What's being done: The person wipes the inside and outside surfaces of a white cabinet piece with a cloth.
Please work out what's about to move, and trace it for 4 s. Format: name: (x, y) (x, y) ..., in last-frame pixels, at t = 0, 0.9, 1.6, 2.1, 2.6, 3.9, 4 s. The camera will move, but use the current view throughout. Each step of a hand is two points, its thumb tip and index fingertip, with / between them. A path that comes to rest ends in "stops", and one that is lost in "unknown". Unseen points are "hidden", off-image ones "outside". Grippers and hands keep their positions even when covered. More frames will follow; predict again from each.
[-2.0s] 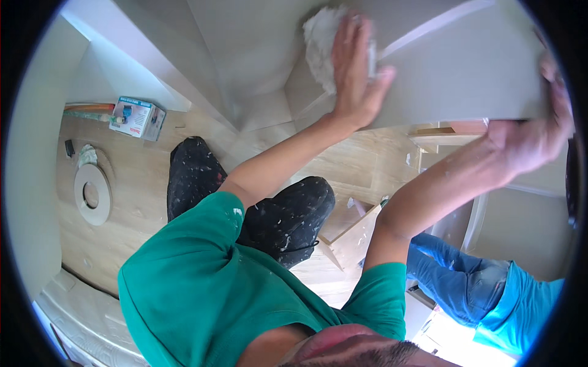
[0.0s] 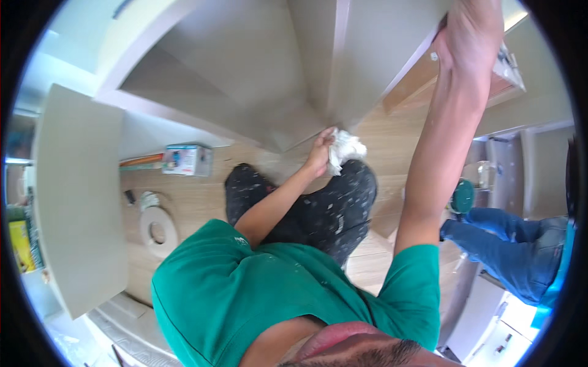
white wiping cloth: (344, 149) (285, 123) (235, 132) (137, 111) (128, 93) (271, 131) (271, 121)
white cabinet drawer: hidden (242, 123) (240, 100) (246, 99) (259, 108) (253, 53) (260, 46)
left hand: (334, 139)/(336, 128) (100, 97)/(81, 44) unknown

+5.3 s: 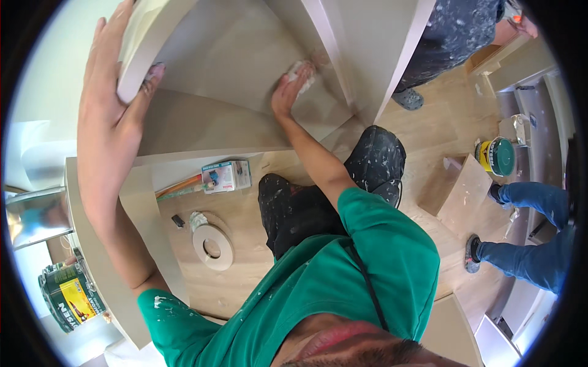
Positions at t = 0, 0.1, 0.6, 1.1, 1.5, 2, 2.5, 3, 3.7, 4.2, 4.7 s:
white wiping cloth: (300, 76) (312, 86) (324, 102) (337, 119) (309, 135) (387, 150) (386, 147) (383, 146) (391, 144) (303, 79) (348, 99)
white cabinet drawer: (266, 64) (272, 62) (262, 64) (283, 33) (245, 91) (238, 115) (238, 115) (238, 115) (238, 115) (238, 136) (203, 121)
left hand: (147, 63)/(140, 0) (145, 61)/outside (143, 70)/(134, 9) (154, 41)/outside (142, 77)/(110, 14) (283, 91)/(278, 55) (319, 17)/outside (313, 24)/outside (284, 167)/(269, 155) (145, 110)/(79, 135) (149, 121)/(81, 137)
right hand: (287, 75)/(306, 65) (306, 80)/(318, 76) (323, 103)/(328, 97) (321, 122)/(317, 110) (313, 130)/(308, 125) (395, 145)/(391, 134) (395, 144)/(392, 132) (391, 141)/(387, 131) (399, 141)/(397, 132) (316, 90)/(307, 82) (338, 107)/(338, 98)

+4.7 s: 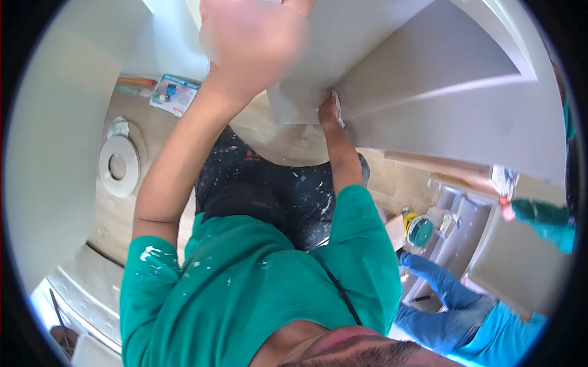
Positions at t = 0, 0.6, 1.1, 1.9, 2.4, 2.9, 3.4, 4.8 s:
white wiping cloth: (336, 107) (302, 108) (282, 98) (281, 111) (281, 105) (290, 98) (285, 112) (317, 112)
white cabinet drawer: (367, 55) (405, 84) (396, 70) (379, 81) (396, 85) (405, 87) (389, 83) (410, 83)
right hand: (323, 107)/(328, 101) (300, 108)/(303, 102) (285, 106)/(283, 94) (280, 117)/(281, 112) (278, 110)/(280, 105) (285, 100)/(286, 95) (280, 116)/(280, 110) (314, 116)/(322, 114)

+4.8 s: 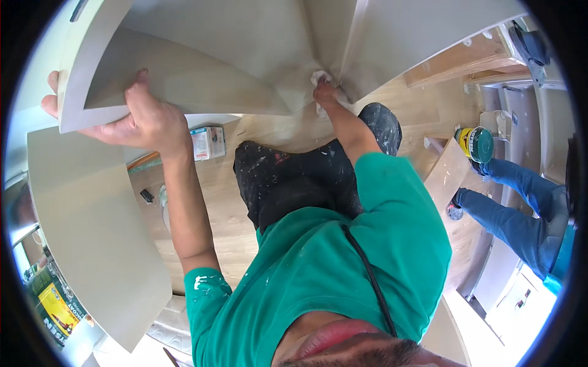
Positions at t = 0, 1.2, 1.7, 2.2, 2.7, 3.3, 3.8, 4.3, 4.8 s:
white wiping cloth: (322, 84) (238, 99) (448, 58) outside hidden (116, 18) (311, 100) (295, 104) (326, 91)
white cabinet drawer: (266, 41) (270, 51) (259, 63) (301, 8) (252, 24) (278, 41) (272, 13) (226, 35) (242, 24)
left hand: (142, 73)/(56, 91) (138, 52)/(72, 49) unknown
right hand: (321, 90)/(327, 83) (238, 100)/(241, 95) (399, 39)/(470, 39) outside unknown

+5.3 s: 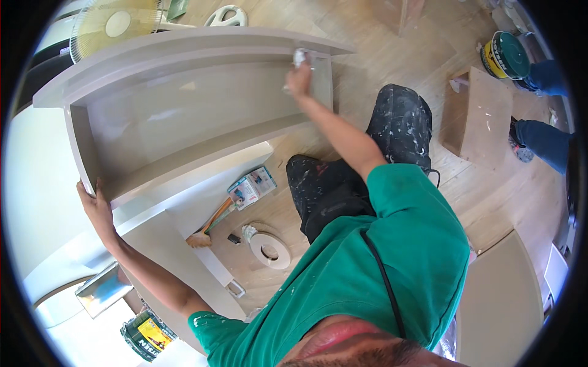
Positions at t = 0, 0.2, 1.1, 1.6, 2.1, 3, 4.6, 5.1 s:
white wiping cloth: (300, 62) (231, 68) (329, 120) (338, 30) (115, 39) (195, 2) (43, 143) outside
white cabinet drawer: (198, 106) (197, 110) (199, 103) (188, 89) (169, 129) (149, 130) (162, 139) (155, 113)
left hand: (95, 179)/(90, 175) (97, 184)/(91, 179) (97, 182)/(90, 178) (95, 175)/(80, 163) (98, 171)/(79, 164) (89, 169)/(65, 157) (104, 175)/(78, 161) unknown
right hand: (292, 68)/(298, 55) (224, 85)/(220, 61) (325, 96)/(329, 92) (325, 37)/(328, 17) (101, 55)/(87, 39) (195, 16)/outside (33, 165)/(40, 147) unknown

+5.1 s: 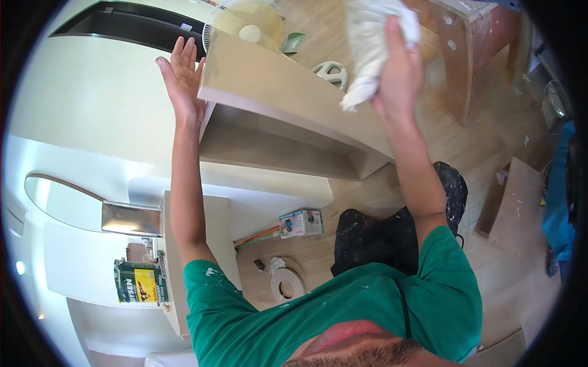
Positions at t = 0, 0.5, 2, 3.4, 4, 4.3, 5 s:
white wiping cloth: (372, 44) (229, 64) (380, 130) (389, 143) (354, 122) (258, 89) (403, 166)
white cabinet drawer: (280, 115) (266, 106) (294, 125) (299, 129) (272, 111) (306, 113) (293, 115)
left hand: (160, 62)/(186, 42) (172, 54)/(193, 46) (201, 66)/(193, 42) (198, 74)/(196, 54) (188, 63)/(194, 45) (194, 59)/(197, 44) (196, 57)/(200, 43)
right hand: (385, 22)/(370, 16) (211, 57)/(208, 50) (377, 118)/(377, 123) (375, 133)/(372, 137) (341, 118)/(336, 118) (234, 112)/(224, 90) (397, 152)/(396, 157)

